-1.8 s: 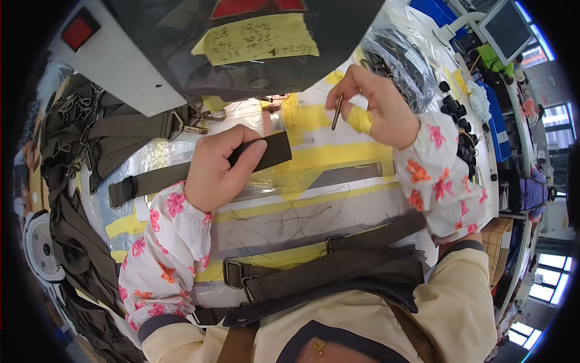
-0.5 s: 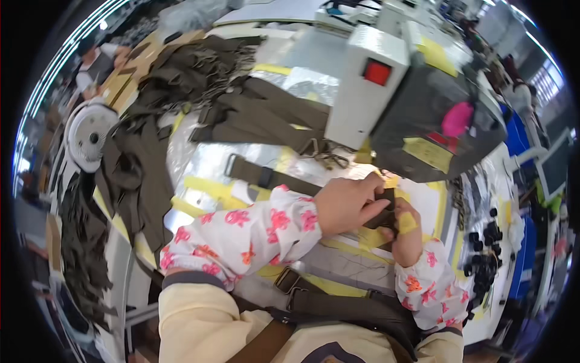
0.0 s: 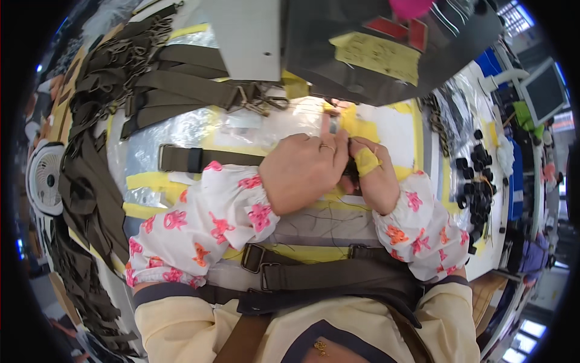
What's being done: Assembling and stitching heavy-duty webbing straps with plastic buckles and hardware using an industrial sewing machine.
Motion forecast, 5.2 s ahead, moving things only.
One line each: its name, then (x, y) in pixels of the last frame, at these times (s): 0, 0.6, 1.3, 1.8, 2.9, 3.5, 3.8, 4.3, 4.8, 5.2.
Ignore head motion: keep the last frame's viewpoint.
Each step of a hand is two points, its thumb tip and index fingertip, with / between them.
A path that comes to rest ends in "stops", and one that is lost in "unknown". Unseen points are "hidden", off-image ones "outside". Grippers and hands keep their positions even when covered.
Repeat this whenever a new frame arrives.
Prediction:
olive webbing strap: (249, 160) (319, 171) (292, 124) (295, 113) (257, 112) (259, 108) (258, 105) (251, 100) (249, 87) (247, 89)
metal snap hook: hidden hidden (363, 142) (368, 129) hidden hidden hidden hidden hidden hidden
left hand: (325, 165)/(342, 135) (327, 148)/(325, 142) (311, 137)/(321, 118) (322, 142)/(339, 130) (302, 132)/(320, 118) (305, 136)/(323, 122) (302, 129)/(319, 121) (295, 122)/(317, 117) (295, 110)/(310, 103) (295, 118)/(312, 110)
right hand: (351, 139)/(338, 157) (345, 140)/(337, 147) (334, 144)/(352, 117) (347, 133)/(349, 110) (349, 148)/(342, 131) (351, 147)/(343, 133) (347, 139)/(345, 134) (349, 131)/(345, 125) (354, 129)/(344, 114) (350, 131)/(341, 118)

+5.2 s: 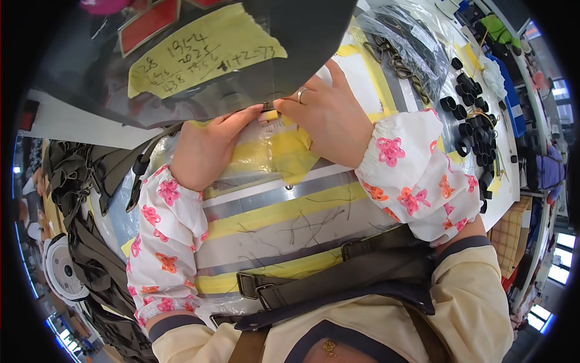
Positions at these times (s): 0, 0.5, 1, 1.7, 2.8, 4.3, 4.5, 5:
olive webbing strap: (166, 133) (173, 149) (171, 142) hidden (129, 154) stops
olive webbing strap: (335, 277) (335, 277) (335, 277) (335, 277) (335, 277) (193, 198) (195, 199) (190, 195)
black keeper loop: hidden hidden hidden hidden hidden (453, 106) (443, 105) (343, 139)
left hand: (238, 128)/(252, 112) (249, 144)/(257, 134) (241, 134)/(256, 123) (180, 147)/(180, 122) (125, 214)/(116, 199) (274, 192)/(266, 176) (275, 201)/(268, 185) (278, 188)/(276, 170)
right hand: (301, 116)/(286, 106) (300, 130)/(293, 125) (306, 126)/(284, 113) (301, 116)/(284, 106) (299, 235)/(277, 217) (367, 136)/(379, 123) (439, 100)/(452, 105) (359, 144)/(354, 136)

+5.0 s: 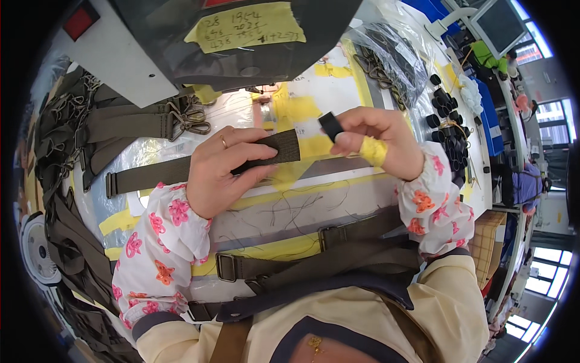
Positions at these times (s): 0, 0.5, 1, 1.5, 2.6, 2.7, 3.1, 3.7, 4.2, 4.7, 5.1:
olive webbing strap: (181, 170) (183, 166) (190, 166) (225, 155) (186, 165) (187, 165) (185, 160) (177, 167) (242, 150) (168, 174) (186, 175)
black keeper loop: (331, 126) (289, 132) (270, 145) (186, 162) (134, 166) (134, 165) (136, 163) (144, 168) (142, 178) (139, 187) (150, 186)
metal snap hook: hidden hidden hidden hidden (353, 70) (355, 70) (341, 69) (277, 134) (284, 134) (292, 134) (295, 164)
left hand: (266, 170)/(267, 151) (263, 160)/(265, 150) (269, 167)/(267, 131) (198, 170)/(191, 155) (271, 152)/(260, 157) (273, 153)/(260, 159) (272, 151)/(261, 151) (256, 146)/(248, 145) (249, 151)/(251, 136) (257, 145)/(251, 130) (273, 150)/(269, 137)
right hand: (343, 135)/(338, 130) (297, 140)/(298, 132) (285, 160)/(287, 157) (320, 146)/(313, 146) (362, 62)/(357, 52) (365, 59)/(360, 50) (350, 65)/(350, 60) (276, 144)/(271, 116) (266, 149)/(260, 120) (278, 134)/(286, 124) (278, 128)/(279, 134)

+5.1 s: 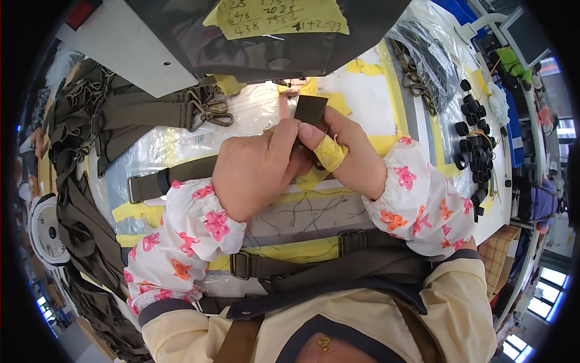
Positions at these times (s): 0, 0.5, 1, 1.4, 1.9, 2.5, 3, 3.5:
olive webbing strap: (204, 168) (199, 174) (271, 182) (195, 173) (240, 128) (240, 104) (234, 113) (190, 136)
black keeper loop: (164, 181) (174, 177) (174, 177) (175, 176) (161, 167) (168, 151) (161, 159) (167, 155)
metal snap hook: (319, 164) (321, 163) (323, 161) (325, 160) (340, 156) (331, 96) hidden hidden
left hand: (297, 147)/(293, 134) (290, 142)/(296, 121) (294, 139)/(288, 135) (304, 156)/(311, 144) (262, 133)/(272, 112) (278, 131)/(293, 109) (286, 125)/(294, 108) (267, 132)/(282, 112)
right hand: (303, 126)/(304, 131) (306, 126)/(306, 154) (305, 129)/(311, 150) (309, 109)/(306, 118) (305, 98)/(293, 119) (311, 114)/(313, 86) (316, 114)/(302, 95) (319, 125)/(303, 111)

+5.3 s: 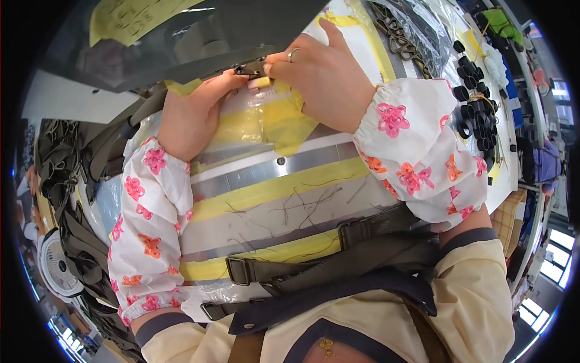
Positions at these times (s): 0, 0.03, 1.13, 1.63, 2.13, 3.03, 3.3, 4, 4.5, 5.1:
olive webbing strap: (150, 107) (150, 106) (152, 126) (152, 112) (146, 109) (107, 173) (110, 161) (121, 129) stops
black keeper loop: (130, 129) (130, 127) (129, 151) (129, 135) (130, 126) hidden hidden hidden hidden hidden
olive webbing strap: (304, 270) (304, 270) (304, 270) (304, 270) (304, 270) (304, 270) (304, 270) (308, 261) (220, 169) (186, 188)
black keeper loop: hidden hidden hidden hidden hidden hidden hidden (474, 112) (474, 112) (459, 91)
left hand: (224, 91)/(245, 77) (224, 91)/(243, 77) (235, 116)/(246, 106) (233, 96)/(249, 84) (219, 96)/(241, 78) (76, 156)/(73, 136) (167, 212)/(158, 186) (236, 281)/(235, 266) (113, 210)/(108, 196) (259, 177)/(273, 154)
right hand: (310, 87)/(279, 71) (308, 88)/(277, 72) (304, 108)/(282, 91) (303, 92)/(282, 84) (304, 85)/(283, 74) (176, 141)/(166, 135) (263, 172)/(243, 162) (242, 262)/(242, 242) (289, 194)/(274, 167) (457, 91)/(459, 79)

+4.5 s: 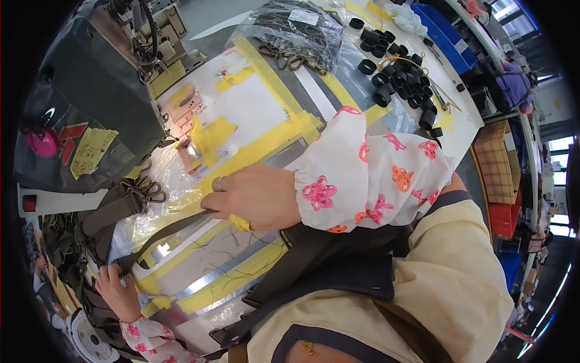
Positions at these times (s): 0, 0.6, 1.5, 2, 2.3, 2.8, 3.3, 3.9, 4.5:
olive webbing strap: (186, 223) (163, 244) (156, 243) (157, 244) (158, 243) (162, 242) (174, 233) (144, 236) (127, 217)
black keeper loop: (380, 80) (369, 65) (210, 172) (220, 176) (234, 197) (216, 196) (227, 210) (105, 249) hidden
left hand: (122, 278)/(114, 268) (210, 220)/(207, 200) (215, 221)/(194, 206) (220, 220)/(198, 209) (214, 216)/(202, 210) (217, 214)/(211, 210) (233, 214)/(218, 203) (194, 220)/(181, 178) (164, 168)/(157, 169)
right hand: (234, 226)/(217, 209) (366, 66)/(365, 53) (217, 155)/(212, 168) (231, 176)/(228, 172) (244, 201)/(230, 182) (229, 198)/(220, 183) (246, 202)/(254, 204) (242, 172)/(206, 167) (286, 52)/(285, 44)

